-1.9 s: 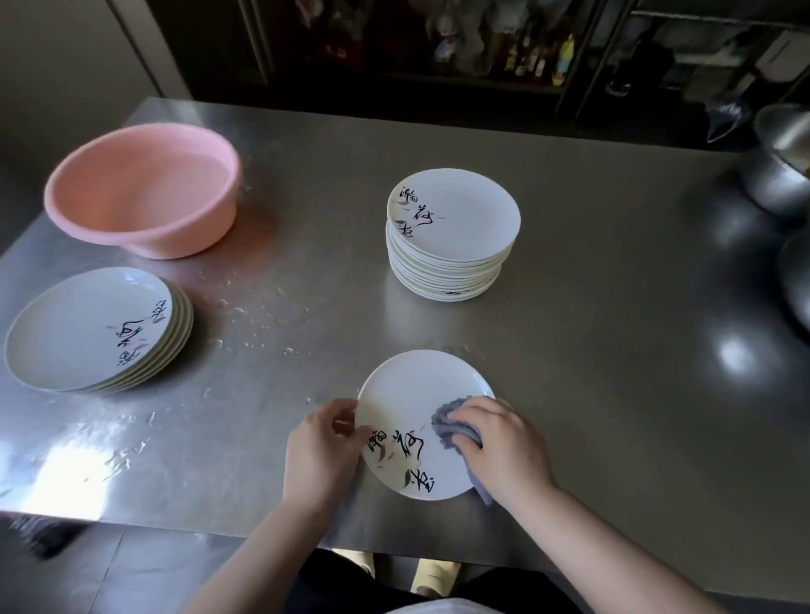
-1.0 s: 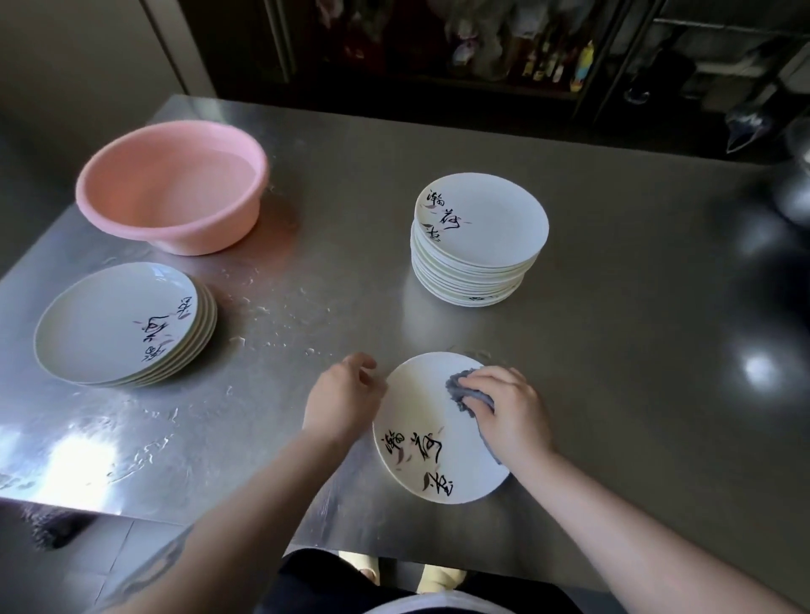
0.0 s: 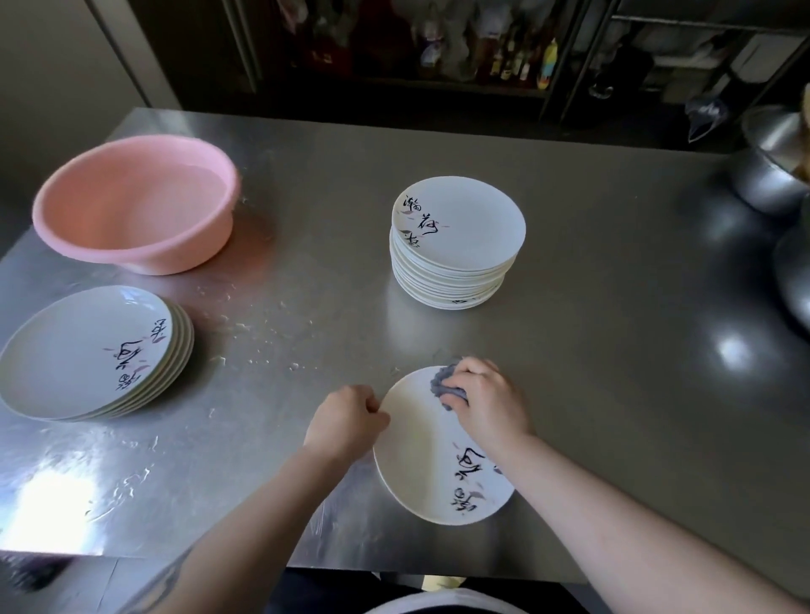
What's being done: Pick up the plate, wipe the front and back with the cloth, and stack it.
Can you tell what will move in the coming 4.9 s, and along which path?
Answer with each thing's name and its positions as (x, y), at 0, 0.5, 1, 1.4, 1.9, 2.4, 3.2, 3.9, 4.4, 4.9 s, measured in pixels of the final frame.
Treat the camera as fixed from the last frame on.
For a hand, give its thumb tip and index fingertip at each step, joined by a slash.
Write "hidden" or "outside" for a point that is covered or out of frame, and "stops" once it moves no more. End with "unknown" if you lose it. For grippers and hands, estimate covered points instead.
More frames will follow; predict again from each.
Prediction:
white plate with black calligraphy: (444, 446) (448, 439) (440, 437) (440, 437) (438, 421) (439, 411) (437, 412) (438, 371) (467, 276) (471, 251)
gray cloth: (448, 385) (454, 379) (456, 378) (437, 382) (473, 443) (406, 461) (509, 461) (531, 389) (438, 292) (564, 192)
left hand: (378, 419)/(373, 422) (381, 416)/(375, 424) (376, 407)/(372, 415) (402, 383)/(387, 395) (377, 395)/(369, 408) (374, 406)/(366, 419) (442, 495)/(442, 469) (362, 336)/(385, 346) (368, 250)/(405, 260) (392, 220)/(419, 244)
right hand: (443, 393)/(440, 387) (455, 393)/(442, 385) (460, 390)/(448, 383) (442, 393)/(433, 386) (478, 453)/(459, 447) (397, 460)/(388, 450) (497, 446)/(490, 427) (512, 372)/(512, 345) (443, 314)/(419, 281) (539, 152)/(534, 113)

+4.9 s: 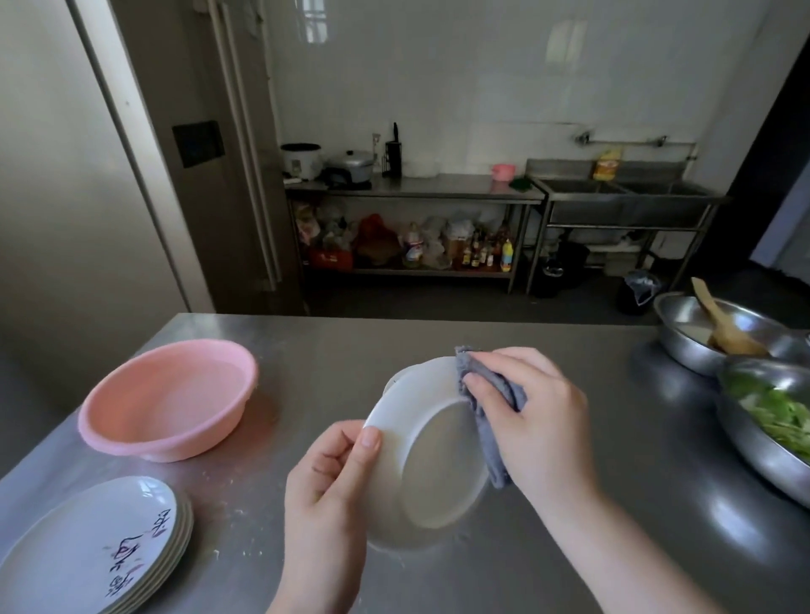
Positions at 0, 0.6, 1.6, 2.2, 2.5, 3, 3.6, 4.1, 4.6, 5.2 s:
white plate with black calligraphy: (430, 453) (428, 460) (424, 453) (424, 420) (405, 398) (428, 436) (424, 442) (413, 427) (433, 462) (441, 384)
gray cloth: (490, 405) (469, 402) (401, 407) (396, 448) (498, 456) (532, 413) (516, 416) (472, 430) (479, 431) (541, 476)
left hand: (376, 435)/(395, 449) (377, 417)/(398, 431) (359, 405)/(380, 421) (348, 396)/(379, 403) (323, 381)/(341, 381) (351, 393)/(377, 401) (350, 404)/(366, 422) (334, 397)/(360, 418) (384, 424)/(394, 441) (443, 397)/(438, 401)
right hand: (470, 379)/(462, 359) (447, 373)/(433, 354) (405, 426)/(385, 402) (410, 460)/(377, 446) (493, 441)/(481, 415) (519, 379)/(507, 359) (500, 385)/(488, 365) (472, 438)/(456, 411) (461, 408)/(452, 381) (529, 446)/(524, 429)

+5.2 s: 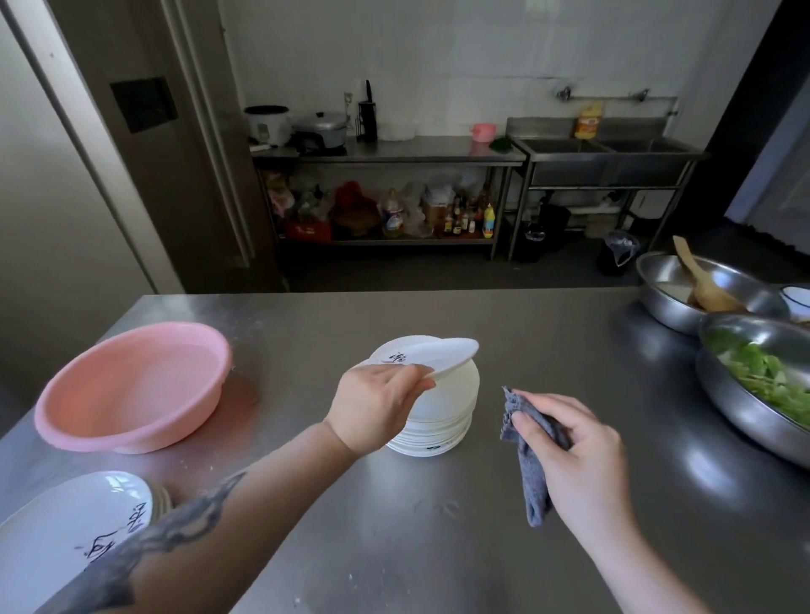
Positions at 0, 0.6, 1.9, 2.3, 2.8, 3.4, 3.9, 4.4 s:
white plate with black calligraphy: (61, 538) (61, 538) (61, 538) (61, 538) (53, 556) (41, 551) (27, 555) (265, 543)
gray cloth: (529, 449) (532, 461) (408, 559) outside outside (117, 609) (125, 597) (353, 580)
left hand: (425, 373)/(420, 377) (433, 404)/(435, 396) (209, 606)/(215, 585) outside outside outside outside (198, 553)/(191, 517)
right hand: (516, 419)/(511, 402) (523, 435)/(519, 417) (386, 538)/(377, 522) (211, 594)/(185, 589) (96, 597)/(61, 588) (119, 579)/(87, 568) (131, 570)/(99, 558) (355, 545)/(346, 524)

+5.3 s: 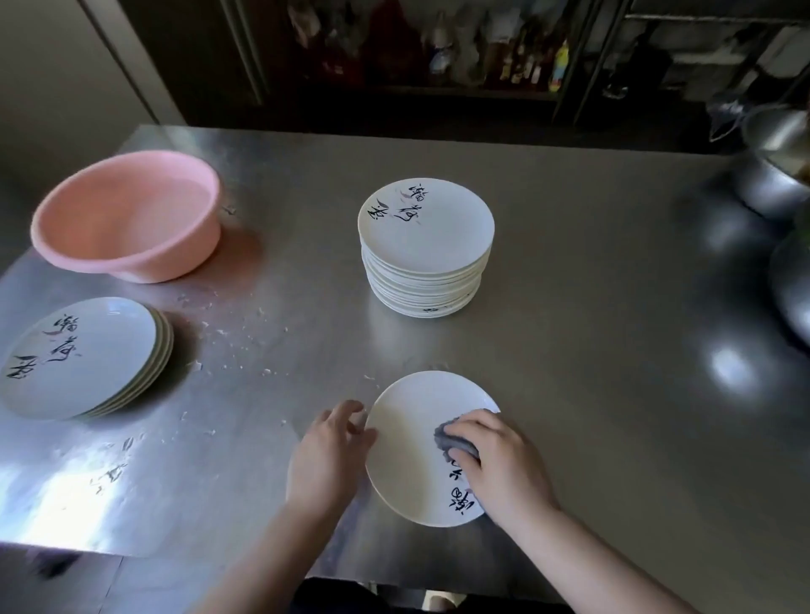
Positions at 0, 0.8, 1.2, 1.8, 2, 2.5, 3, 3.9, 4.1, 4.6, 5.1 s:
white plate with black calligraphy: (434, 448) (427, 443) (427, 444) (436, 449) (448, 450) (443, 445) (439, 445) (433, 439) (429, 444) (426, 449) (420, 425)
gray cloth: (454, 441) (440, 398) (424, 391) (438, 392) (425, 393) (429, 389) (436, 388) (442, 387) (444, 392) (448, 395) (455, 397)
left hand: (370, 428)/(368, 408) (360, 444)/(354, 429) (371, 408)/(374, 402) (370, 421)/(364, 423) (387, 424)/(374, 429) (378, 428)/(365, 441) (376, 433)/(367, 444) (367, 406)/(365, 412) (360, 425)/(358, 428) (358, 431)/(352, 439) (365, 393)/(352, 406)
right hand: (455, 446)/(441, 431) (446, 407)/(432, 395) (432, 400)/(417, 389) (434, 400)/(431, 395) (423, 403)/(417, 396) (422, 394)/(424, 389) (436, 397)/(429, 391) (440, 398)/(437, 395) (444, 400)/(439, 397) (447, 400)/(442, 398) (454, 400)/(448, 395)

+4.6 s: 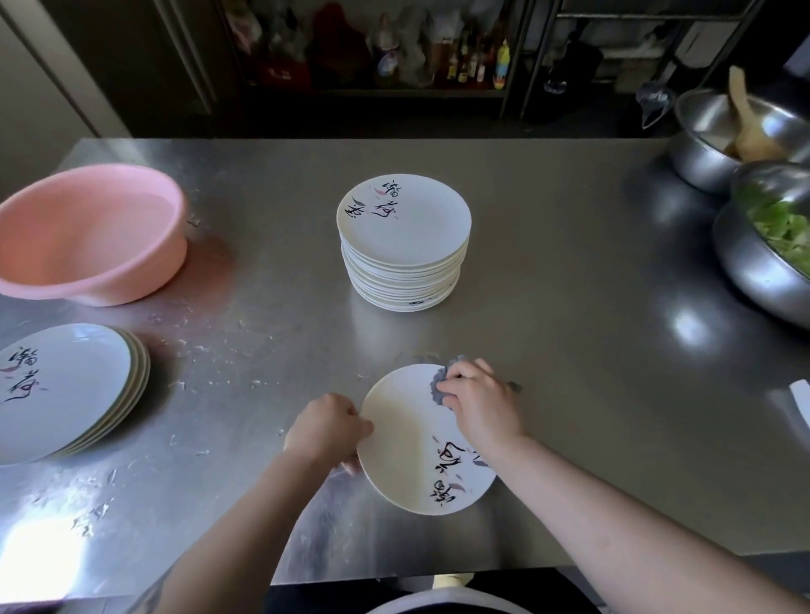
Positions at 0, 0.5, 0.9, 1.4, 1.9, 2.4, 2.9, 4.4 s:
white plate with black calligraphy: (428, 439) (418, 416) (414, 417) (404, 415) (403, 408) (396, 351) (382, 237) (345, 146)
gray cloth: (443, 384) (450, 385) (428, 464) (483, 449) (499, 440) (490, 340) (435, 221) (402, 164)
left hand: (359, 430)/(355, 438) (361, 392)/(350, 406) (350, 399)/(342, 415) (405, 482)/(399, 459) (421, 472)/(419, 452) (316, 306)/(355, 317) (268, 183)/(328, 197) (215, 144)/(280, 146)
right hand: (443, 388)/(437, 387) (450, 388)/(443, 384) (424, 464)/(415, 460) (466, 427)/(462, 410) (483, 411)/(484, 396) (469, 321)/(475, 279) (437, 240)/(421, 210) (403, 194)/(377, 154)

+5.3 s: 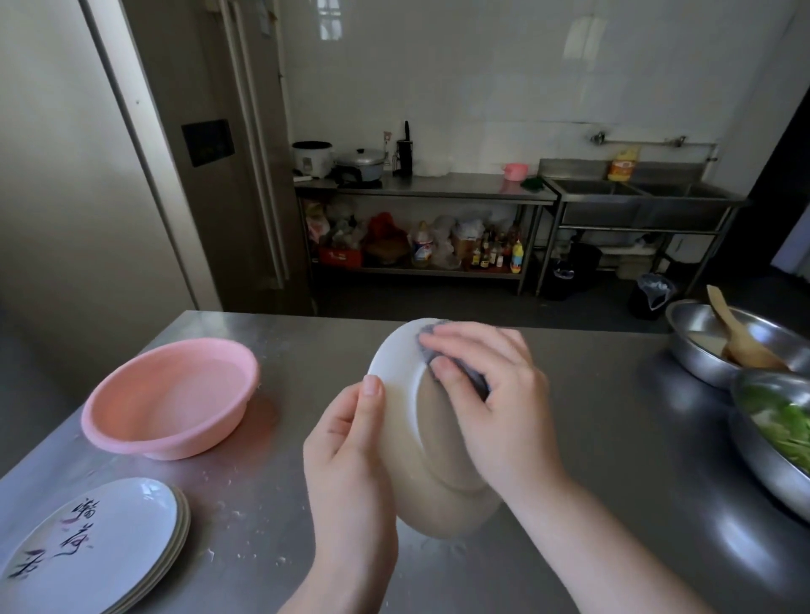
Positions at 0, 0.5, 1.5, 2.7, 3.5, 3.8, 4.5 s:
white plate with black calligraphy: (433, 428) (427, 439) (425, 379) (445, 391) (434, 404) stops
gray cloth: (453, 357) (424, 389) (422, 414) (571, 501) (550, 516) (516, 539) (173, 583)
left hand: (379, 375)/(408, 392) (360, 375)/(382, 421) (341, 368)/(398, 384) (447, 403)/(436, 411) (446, 443)/(448, 428) (401, 466)/(405, 446) (11, 576)/outside
right hand: (441, 353)/(423, 335) (409, 380)/(390, 365) (419, 432)/(401, 412) (565, 461)/(563, 442) (542, 477)/(544, 455) (502, 502)/(499, 483) (174, 551)/(155, 535)

